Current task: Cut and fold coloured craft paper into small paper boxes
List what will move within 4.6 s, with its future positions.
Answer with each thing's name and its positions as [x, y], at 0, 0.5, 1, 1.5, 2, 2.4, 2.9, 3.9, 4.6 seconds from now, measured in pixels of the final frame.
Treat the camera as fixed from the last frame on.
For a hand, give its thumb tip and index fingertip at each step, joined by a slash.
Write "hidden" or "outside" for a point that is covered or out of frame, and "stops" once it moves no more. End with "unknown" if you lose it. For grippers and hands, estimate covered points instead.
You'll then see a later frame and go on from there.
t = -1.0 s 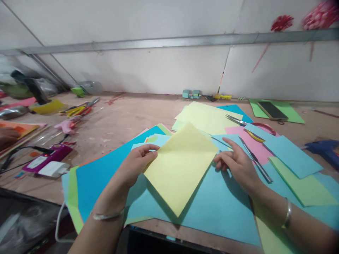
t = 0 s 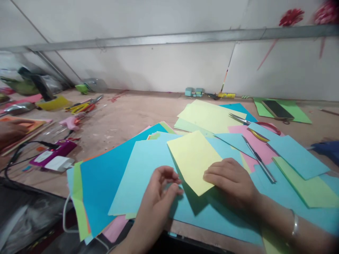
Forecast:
yellow paper sheet: [195, 161] [179, 164] [174, 165] [177, 168] [179, 166] [179, 164] [180, 162] stops
left hand: [179, 179]/[177, 171] [170, 180]/[168, 189] [172, 183]/[172, 182] [176, 167]/[171, 178] [176, 166]/[175, 166] [172, 162]/[168, 163] [171, 168]/[177, 161] [167, 168]/[179, 157] [166, 167]/[180, 156]
right hand: [216, 182]/[205, 181] [210, 171]/[210, 176] [214, 166]/[212, 173] [208, 174]/[214, 181] [215, 173]/[212, 179] [217, 175]/[216, 183] [215, 175]/[213, 181] stops

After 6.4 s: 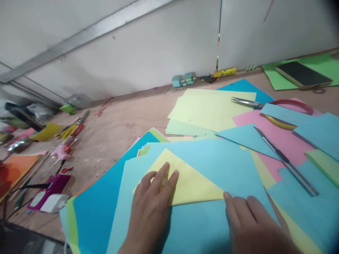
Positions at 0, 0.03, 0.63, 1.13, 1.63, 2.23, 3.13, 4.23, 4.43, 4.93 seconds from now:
yellow paper sheet: [181, 181] [181, 182] [178, 172] [179, 180] [175, 181] [177, 178] [169, 182] [184, 183] [187, 183] [180, 193]
left hand: [162, 187]/[176, 173] [163, 187]/[176, 173] [197, 188]/[179, 181] [163, 193]/[170, 175] [159, 196]/[167, 177] [158, 195]/[166, 177] [141, 198]/[139, 178] [156, 188]/[153, 164] [159, 192]/[153, 175] [146, 190]/[143, 182]

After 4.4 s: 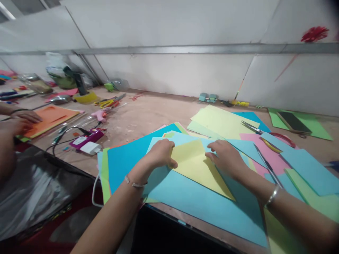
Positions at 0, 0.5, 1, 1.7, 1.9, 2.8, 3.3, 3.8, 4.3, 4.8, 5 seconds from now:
yellow paper sheet: [197, 165] [197, 164] [210, 152] [220, 153] [224, 158] [207, 170] [206, 182] [218, 173] [206, 177] [213, 153] [208, 144]
left hand: [174, 166]/[172, 153] [174, 155]/[172, 150] [195, 142]/[192, 142] [199, 142]/[197, 142] [201, 142]/[201, 141] [204, 159]/[197, 163] [202, 165]/[194, 167] [201, 160]/[193, 162] [206, 151]/[202, 154] [190, 124]/[187, 129] [209, 146]/[207, 146]
right hand: [208, 154]/[206, 150] [208, 155]/[203, 154] [217, 148]/[214, 143] [223, 147]/[219, 144] [224, 145]/[222, 144] [224, 152]/[217, 151] [219, 165]/[228, 173] [218, 162]/[226, 168] [214, 165]/[219, 169] [225, 146]/[232, 152] [217, 144]/[224, 152]

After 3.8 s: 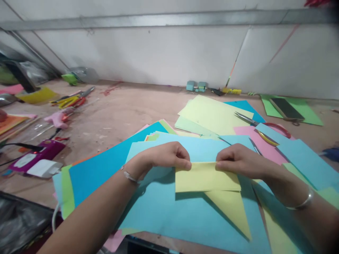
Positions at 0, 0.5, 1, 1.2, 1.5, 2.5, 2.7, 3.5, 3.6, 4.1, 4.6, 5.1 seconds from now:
yellow paper sheet: [215, 185] [201, 193] [208, 159] [200, 148] [177, 165] [188, 159] [188, 157] [172, 141] [169, 142] [168, 142] stops
metal craft knife: [255, 147] [255, 147] [255, 147] [255, 147] [272, 171] [224, 158] [221, 162] [214, 167] stops
left hand: [193, 169]/[184, 172] [199, 159]/[194, 160] [176, 124]/[174, 129] [202, 151]/[199, 149] [175, 163]/[174, 158] [185, 160]/[177, 158] [186, 155]/[176, 156] [202, 164]/[202, 144] [201, 161]/[201, 142] [200, 161]/[203, 141] [202, 161]/[204, 143] [200, 159]/[204, 143]
right hand: [214, 169]/[224, 175] [209, 175]/[215, 180] [221, 149]/[229, 156] [212, 147]/[220, 156] [244, 150]/[260, 153] [238, 163]/[237, 168] [231, 163]/[230, 168] [226, 164]/[225, 169] [227, 166]/[225, 171] [227, 173]/[219, 174] [223, 171]/[215, 174] [228, 174]/[208, 172]

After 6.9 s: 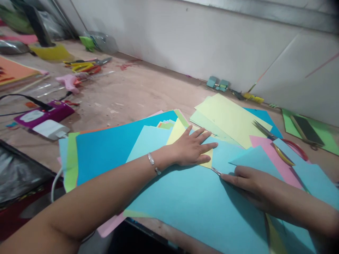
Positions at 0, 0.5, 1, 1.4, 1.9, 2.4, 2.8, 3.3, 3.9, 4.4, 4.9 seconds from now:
yellow paper sheet: [179, 133] [178, 132] [177, 133] [176, 133] [177, 133] [177, 133] [177, 133] [177, 133] [176, 127] [176, 126] hidden
metal craft knife: hidden [220, 176] [220, 176] [219, 174] [226, 171] [223, 174] [217, 174] [205, 172] [200, 168] [190, 166] [180, 163]

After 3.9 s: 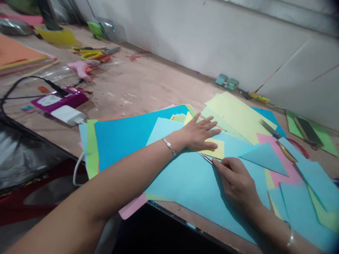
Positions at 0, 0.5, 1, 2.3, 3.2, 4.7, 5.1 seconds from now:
yellow paper sheet: [189, 121] [188, 121] hidden [195, 134] [204, 145] [179, 128] [230, 168]
metal craft knife: [210, 161] [201, 159] [192, 155] hidden [308, 197] stops
yellow paper strip: hidden hidden hidden [214, 150] hidden outside outside
right hand: [221, 168]/[210, 161] [213, 167]/[201, 159] [198, 156]/[193, 161] [281, 172]/[273, 166] unknown

